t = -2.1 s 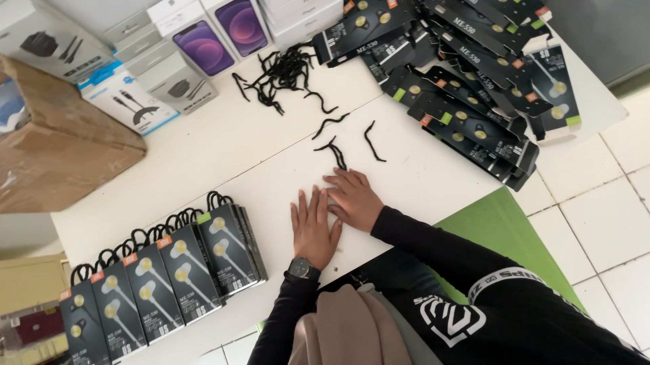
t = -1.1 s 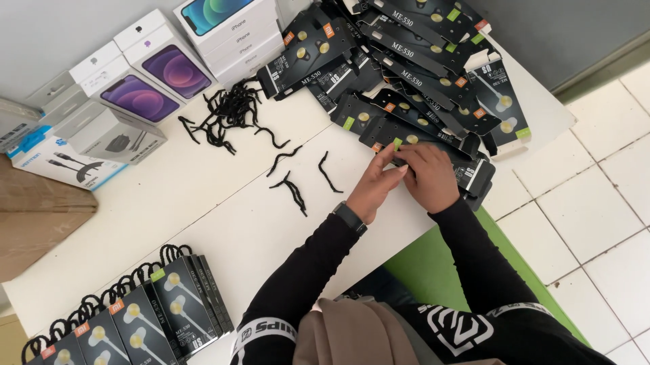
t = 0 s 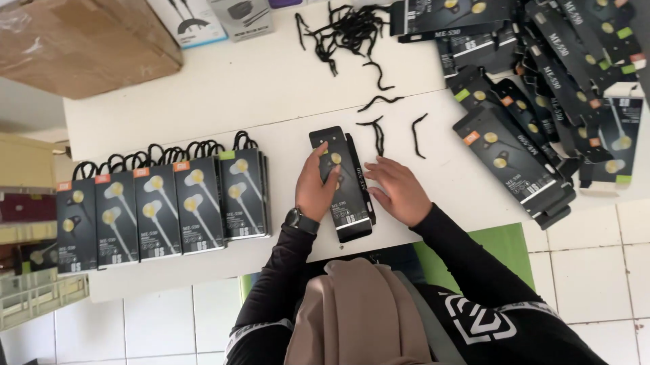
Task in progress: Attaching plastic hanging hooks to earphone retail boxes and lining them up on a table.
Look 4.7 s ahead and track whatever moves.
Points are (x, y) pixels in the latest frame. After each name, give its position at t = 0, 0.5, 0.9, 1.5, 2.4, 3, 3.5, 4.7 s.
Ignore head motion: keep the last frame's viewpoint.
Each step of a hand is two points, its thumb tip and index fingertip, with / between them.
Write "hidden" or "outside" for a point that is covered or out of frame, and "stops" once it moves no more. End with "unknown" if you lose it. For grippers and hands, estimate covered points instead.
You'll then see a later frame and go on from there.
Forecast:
black earphone box with green label: (342, 185) (331, 175) stops
short black hanging cord: (376, 130) (376, 130) (376, 130) (376, 130) (376, 130) (376, 130) (376, 130) (372, 152)
left hand: (336, 169)/(324, 143) (346, 174)/(335, 147) (346, 176)/(335, 149) (349, 173)/(332, 147) (334, 180)/(325, 148) (338, 192)/(329, 166) (342, 192)/(329, 165) (343, 194)/(329, 165)
right hand: (367, 189)/(366, 177) (351, 183)/(348, 167) (341, 153)/(336, 138) (371, 213)/(354, 201) (331, 210)/(332, 176) (339, 203)/(332, 178) (342, 178)/(361, 159) (359, 164)/(359, 160)

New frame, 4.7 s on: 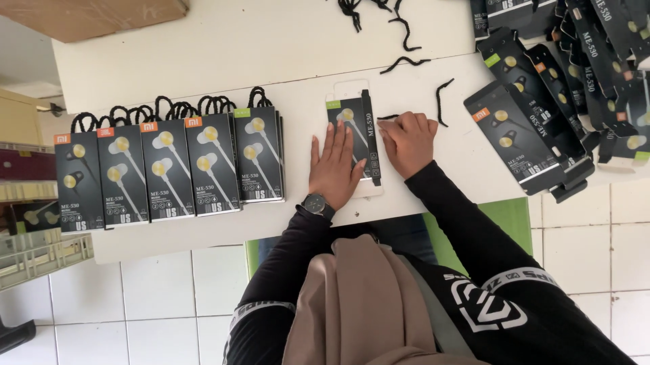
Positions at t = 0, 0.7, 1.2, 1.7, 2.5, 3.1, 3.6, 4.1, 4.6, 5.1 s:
black earphone box with green label: (352, 139) (355, 137) (340, 134) (351, 142) (353, 141) (353, 141) (355, 143) (356, 143) (352, 148) (362, 140)
short black hanging cord: (397, 117) (397, 106) (397, 106) (397, 106) (392, 74) stops
left hand: (364, 160)/(350, 130) (364, 160)/(349, 128) (351, 152)/(342, 126) (356, 158)/(351, 130) (361, 155)/(353, 128) (361, 155)/(351, 127) (367, 159)/(354, 129) (376, 167)/(355, 127) (364, 168)/(343, 127) (363, 160)/(350, 129)
right hand: (382, 130)/(382, 126) (369, 150)/(372, 126) (350, 168)/(342, 145) (359, 169)/(357, 155) (362, 108)/(377, 95) (359, 113)/(374, 99) (364, 159)/(379, 123) (367, 152)/(380, 124) (351, 167)/(344, 141) (358, 156)/(351, 144)

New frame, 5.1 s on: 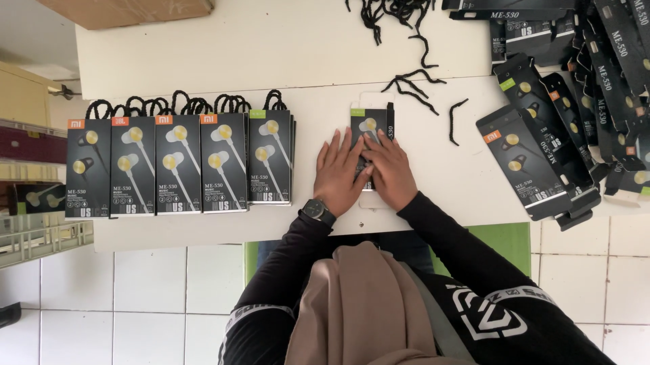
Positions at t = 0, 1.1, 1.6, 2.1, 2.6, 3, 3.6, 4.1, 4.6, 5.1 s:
black earphone box with green label: (373, 150) (373, 151) (372, 150) (359, 147) stops
left hand: (372, 169)/(362, 138) (387, 185)/(358, 136) (388, 184)/(361, 137) (372, 169)/(365, 142) (361, 164)/(357, 133) (371, 168)/(366, 138) (377, 168)/(364, 137) (387, 175)/(364, 134) (391, 191)/(360, 132) (390, 187)/(355, 131)
right hand: (367, 165)/(361, 153) (377, 113)/(392, 105) (382, 156)/(392, 142) (373, 162)/(367, 140) (371, 165)/(370, 150) (371, 152)/(384, 141) (372, 114)/(388, 101) (385, 179)/(393, 163) (363, 144)/(378, 120) (356, 114)/(372, 101)

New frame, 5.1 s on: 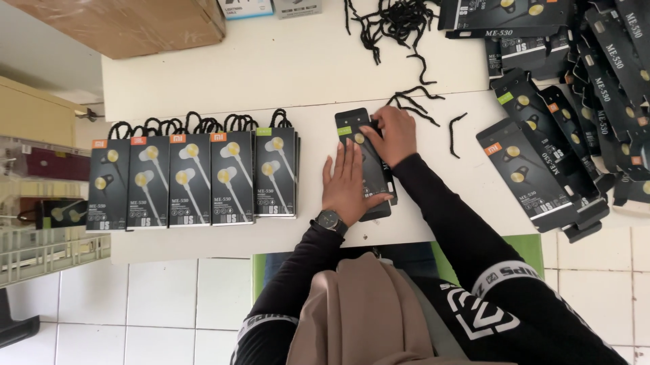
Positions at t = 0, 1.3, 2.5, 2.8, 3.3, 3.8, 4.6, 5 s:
black earphone box with green label: (365, 163) (362, 164) (349, 164) (346, 164) (353, 166) (369, 169) (372, 172) (369, 164)
left hand: (392, 200)/(357, 146) (384, 185)/(357, 142) (354, 183)/(338, 142) (357, 183)/(336, 140) (346, 177)/(332, 138) (358, 179)/(353, 148) (362, 177)/(357, 145) (358, 171)/(351, 140)
right hand: (359, 131)/(374, 118) (382, 165)/(379, 145) (348, 167)/(357, 139) (343, 166)/(352, 143) (340, 166)/(363, 126) (370, 140)/(387, 144) (363, 138)/(383, 130) (366, 149)/(399, 111)

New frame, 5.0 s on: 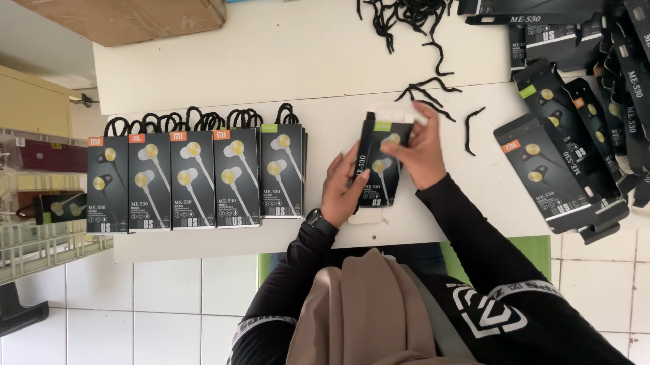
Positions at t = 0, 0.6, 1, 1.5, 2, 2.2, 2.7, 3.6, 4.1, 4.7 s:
black earphone box with green label: (381, 164) (381, 171) (385, 169) (384, 146) (369, 139) (368, 146) (360, 173) (372, 165) (364, 160) (399, 115)
left hand: (369, 171)/(363, 139) (361, 170)/(360, 156) (375, 174)/(364, 184) (374, 173)/(370, 179) (373, 165)/(369, 156) (359, 167)/(360, 154) (342, 162)/(341, 144) (354, 161)/(340, 137) (342, 160)/(324, 135) (331, 160)/(329, 136)
right hand: (378, 149)/(414, 106) (401, 133)/(401, 157) (401, 134)/(414, 154) (402, 130)/(410, 144) (381, 154)/(397, 156) (386, 167)/(402, 171) (379, 182)/(392, 182) (393, 155)/(390, 148) (386, 181)/(379, 158) (414, 150)/(421, 131)

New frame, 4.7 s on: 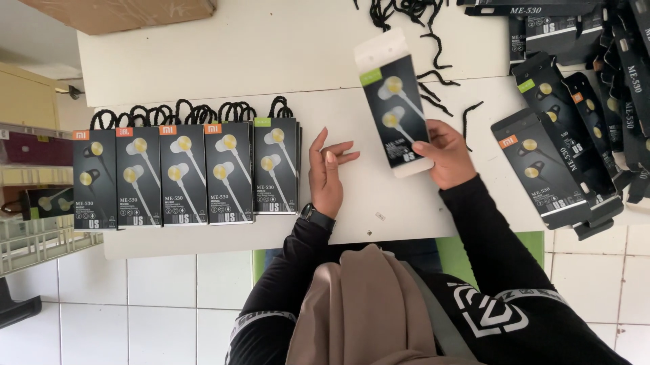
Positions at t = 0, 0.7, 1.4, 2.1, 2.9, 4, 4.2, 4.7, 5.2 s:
black earphone box with green label: (396, 109) (394, 188) (376, 183) (378, 195) (377, 199) (364, 123) (347, 148) (375, 166) (378, 168)
short black hanging cord: (464, 122) (464, 122) (464, 122) (464, 122) (464, 122) (464, 122) (464, 122) (464, 122) (429, 136)
left hand: (326, 155)/(324, 131) (375, 188)/(378, 163) (371, 172)/(354, 133) (377, 172)/(364, 144) (380, 176)/(368, 144) (341, 156)/(307, 128) (348, 153)/(310, 124) (375, 172)/(356, 130) (378, 173)/(358, 132)
right hand: (411, 146)/(418, 126) (400, 151)/(415, 114) (384, 151)/(389, 134) (383, 162)/(388, 135) (390, 153)/(389, 149) (385, 165)/(409, 122) (371, 174)/(379, 164) (390, 156)/(399, 153) (415, 158)/(406, 157)

